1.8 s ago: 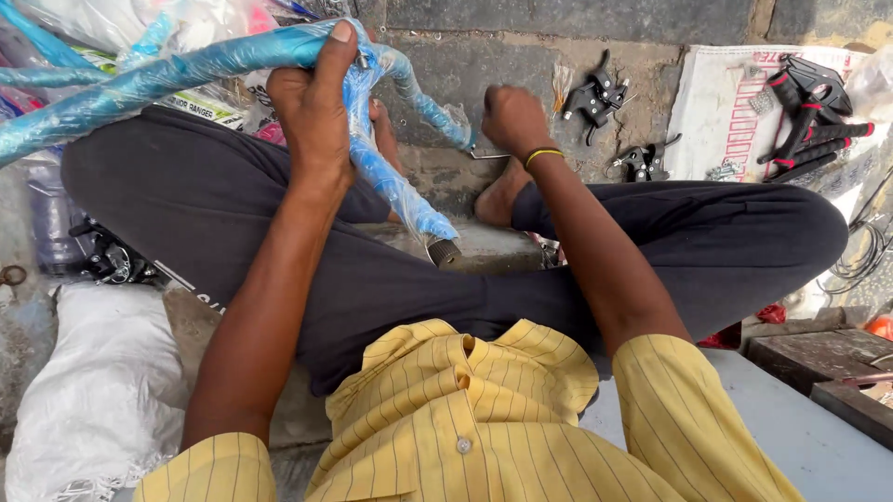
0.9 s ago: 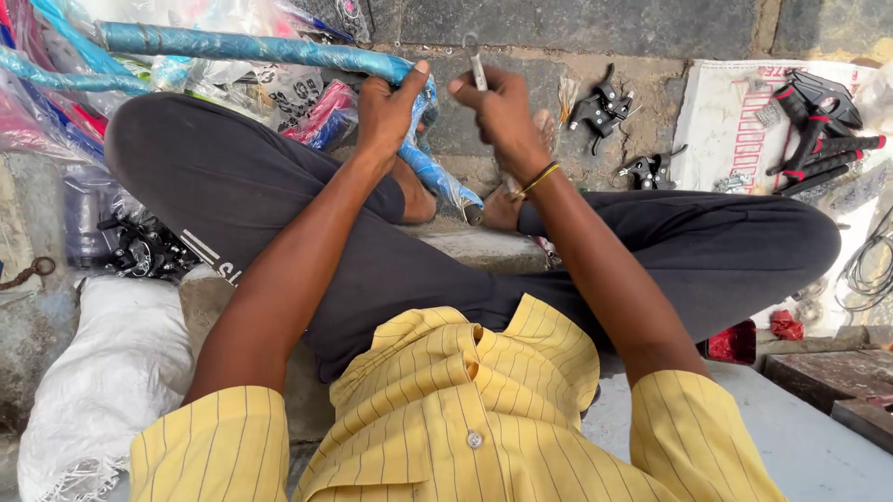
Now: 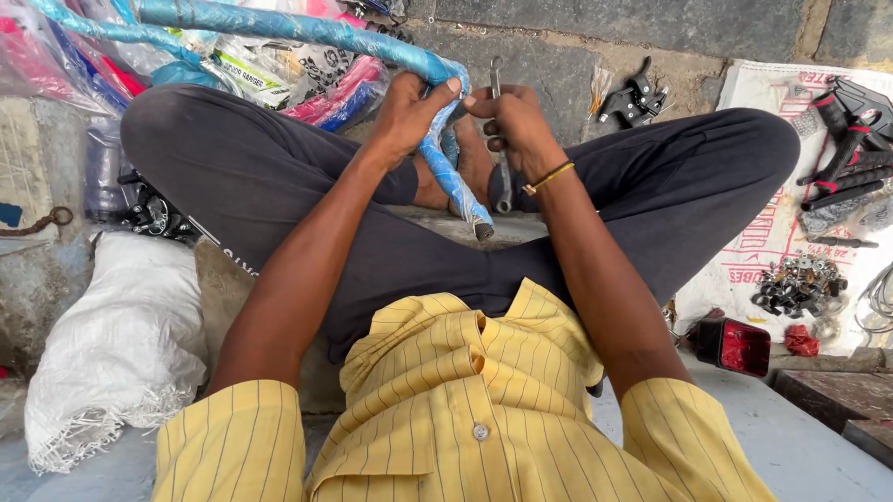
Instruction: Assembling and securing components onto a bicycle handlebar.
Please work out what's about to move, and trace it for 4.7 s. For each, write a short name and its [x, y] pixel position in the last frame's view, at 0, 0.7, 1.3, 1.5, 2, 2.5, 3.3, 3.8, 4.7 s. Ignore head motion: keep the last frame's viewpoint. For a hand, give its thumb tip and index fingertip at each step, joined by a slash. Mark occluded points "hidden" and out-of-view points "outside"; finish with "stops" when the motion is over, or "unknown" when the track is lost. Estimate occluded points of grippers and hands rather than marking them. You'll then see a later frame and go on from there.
bicycle handlebar with stem, wrapped in blue plastic: [446, 77] [440, 69] [442, 82] [448, 82] [452, 80] [459, 87] [479, 83] [450, 75] [497, 115]
metal offset ring spanner: [500, 134] [471, 132] [490, 142] [561, 103] [512, 141] [550, 105] [560, 137] [497, 130] [466, 30]
left hand: [455, 83]/[458, 91] [445, 58]/[449, 96] [460, 78]/[454, 109] [461, 76]/[455, 105] [466, 73]/[467, 98] [477, 84]/[471, 111] [503, 89]/[484, 113] [471, 68]/[463, 95] [521, 130]/[499, 146]
right hand: [471, 98]/[472, 98] [465, 122]/[463, 145] [477, 130]/[493, 141] [496, 120]/[531, 118] [493, 129]/[511, 152] [504, 123]/[533, 126] [531, 151]/[555, 151] [487, 127]/[492, 140] [408, 97]/[435, 38]

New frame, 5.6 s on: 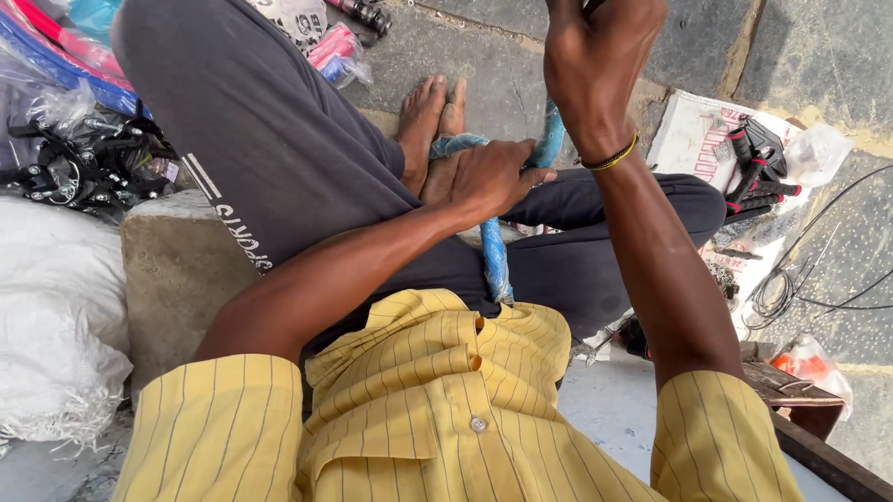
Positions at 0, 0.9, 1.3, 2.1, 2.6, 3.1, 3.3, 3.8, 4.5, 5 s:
bicycle handlebar with stem, wrapped in blue plastic: [536, 156] [565, 33] [514, 46] [504, 84] [503, 39] [665, 388] [666, 455] [667, 447] [685, 379] [658, 402]
metal offset ring spanner: [592, 8] [744, 311] [723, 231] [623, 237] [622, 234] [628, 226] [621, 279] [665, 301] [727, 322] [638, 387]
left hand: [554, 176]/[527, 167] outside/[548, 32] [492, 19]/[496, 41] [484, 53]/[480, 89] [534, 24]/[497, 44] [649, 401]/[685, 343] [648, 429]/[679, 420] [670, 479]/[676, 432] [655, 409]/[724, 405] [641, 429]/[688, 434]
right hand: outside/[582, 21] [698, 267]/[755, 254] [734, 200]/[689, 212] [605, 232]/[601, 261] [621, 226]/[604, 249] [657, 237]/[653, 208] [626, 284]/[631, 255] [634, 315]/[605, 299] [642, 319]/[623, 293] [570, 369]/[558, 324]

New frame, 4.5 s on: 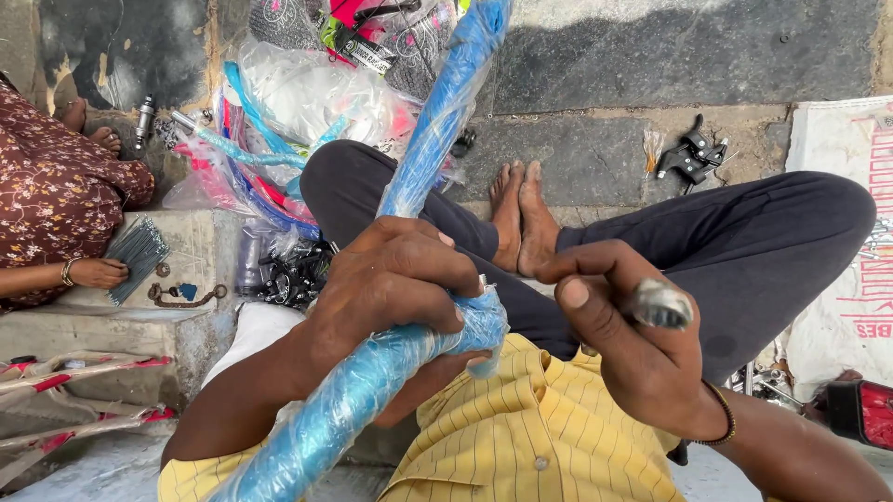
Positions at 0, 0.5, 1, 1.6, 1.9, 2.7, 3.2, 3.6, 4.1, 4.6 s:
bicycle handlebar with stem, wrapped in blue plastic: [472, 321] [460, 341] [465, 362] [484, 329] [478, 347] [478, 326] [480, 353] [533, 259] [490, 348] [505, 275]
metal offset ring spanner: [653, 304] [581, 378] [503, 269] [563, 268] [556, 235] [637, 157] [507, 297] [768, 121] [536, 284] [707, 197]
left hand: [492, 358]/[454, 322] [487, 377]/[440, 346] [479, 390]/[443, 368] [494, 359]/[467, 334] [488, 376]/[454, 352] [485, 360]/[454, 328] [485, 367]/[454, 347] [536, 293]/[525, 246] [490, 375]/[475, 339] [515, 306]/[492, 266]
right hand: [559, 311]/[550, 292] [502, 359]/[501, 326] [529, 281]/[518, 255] [656, 295]/[593, 244] [597, 255]/[575, 221] [695, 236]/[680, 190] [500, 277]/[487, 260] [744, 152]/[641, 118] [545, 276]/[523, 250] [681, 229]/[593, 196]

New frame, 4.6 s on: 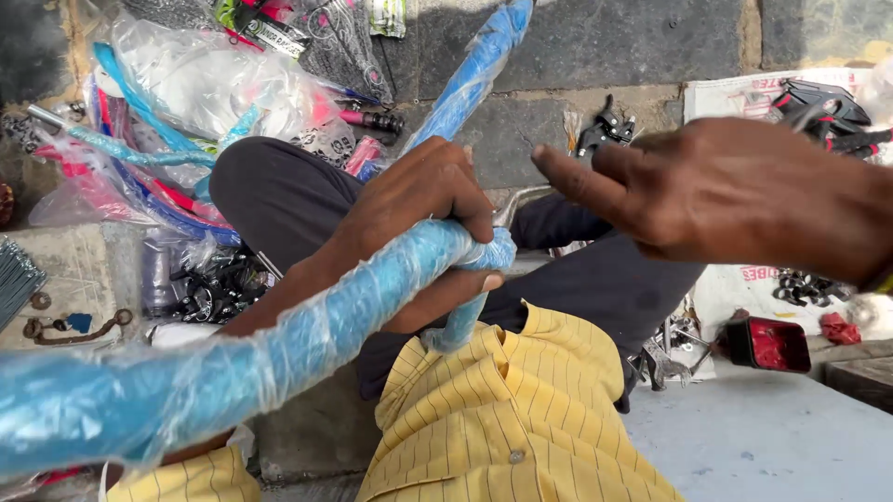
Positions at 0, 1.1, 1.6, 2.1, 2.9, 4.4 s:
bicycle handlebar with stem, wrapped in blue plastic: [483, 248] [449, 88] [440, 104] [428, 88] [426, 80] [420, 131]
metal offset ring spanner: [656, 160] [588, 95] [552, 93] [572, 114] [631, 105] [499, 82]
left hand: [493, 279]/[471, 239] [430, 68]/[467, 97] [428, 102]/[451, 107] [427, 76]/[430, 89] [402, 72]/[417, 81] [430, 116]/[437, 144]
right hand: [633, 194]/[551, 167] [583, 105]/[574, 84] [550, 105]/[558, 104] [576, 122]/[545, 150] [620, 102]/[613, 116] [478, 109]/[490, 97]

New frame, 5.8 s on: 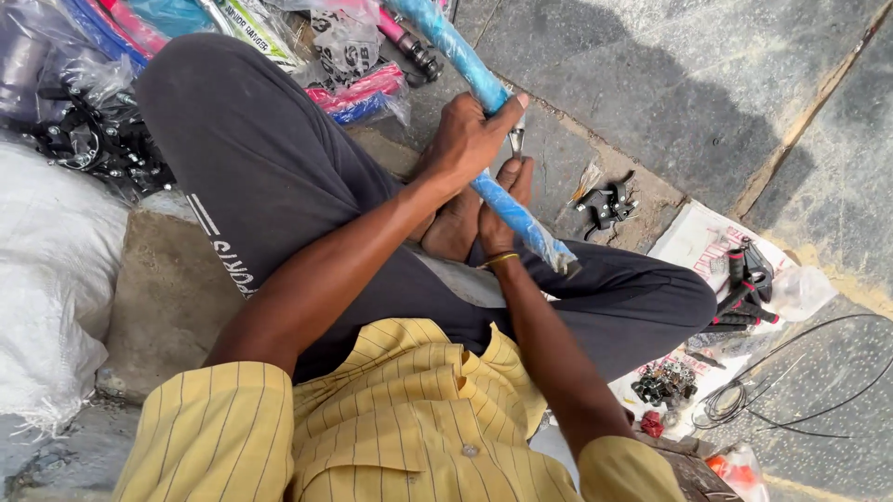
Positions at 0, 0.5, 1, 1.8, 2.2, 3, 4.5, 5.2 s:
bicycle handlebar with stem, wrapped in blue plastic: [500, 100] [504, 107] [509, 104] [504, 103] [501, 106] [516, 95] [533, 282] [578, 251]
metal offset ring spanner: [515, 156] [620, 102] [540, 155] [624, 102] [551, 150] [549, 189] [539, 221] [539, 221]
left hand: [521, 99]/[499, 136] [525, 101]/[502, 137] [531, 103]/[503, 143] [523, 97]/[513, 116] [525, 104]/[504, 138] [535, 106]/[522, 110] [590, 284]/[564, 279] [637, 290]/[617, 276]
right hand: [521, 159]/[517, 167] [559, 126]/[593, 118] [545, 151]/[553, 155] [561, 126]/[608, 114] [545, 142]/[550, 145] [574, 155]/[574, 154] [666, 354]/[677, 350] [589, 309]/[615, 272]

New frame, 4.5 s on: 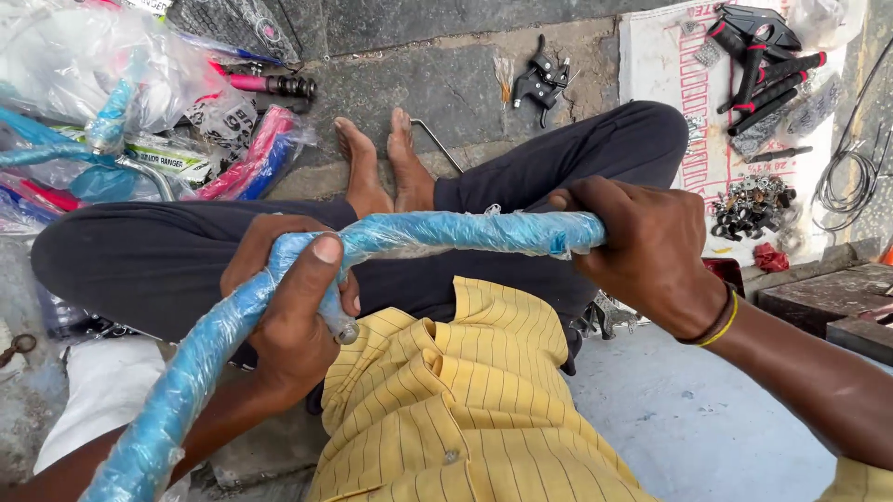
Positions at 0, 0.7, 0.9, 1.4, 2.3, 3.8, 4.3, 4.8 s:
bicycle handlebar with stem, wrapped in blue plastic: [304, 254] [319, 200] [250, 216] [309, 227] [236, 208] outside outside outside
left hand: [316, 228]/[326, 232] [353, 205]/[348, 201] [274, 201]/[284, 201] [326, 216]/[329, 216] outside [240, 73]/outside [356, 77]/[334, 9] [336, 34]/[334, 31]
right hand: [560, 216]/[568, 205] [431, 229]/[425, 180] [502, 215]/[527, 104] [484, 233]/[464, 197] [515, 298]/[542, 286] outside outside outside

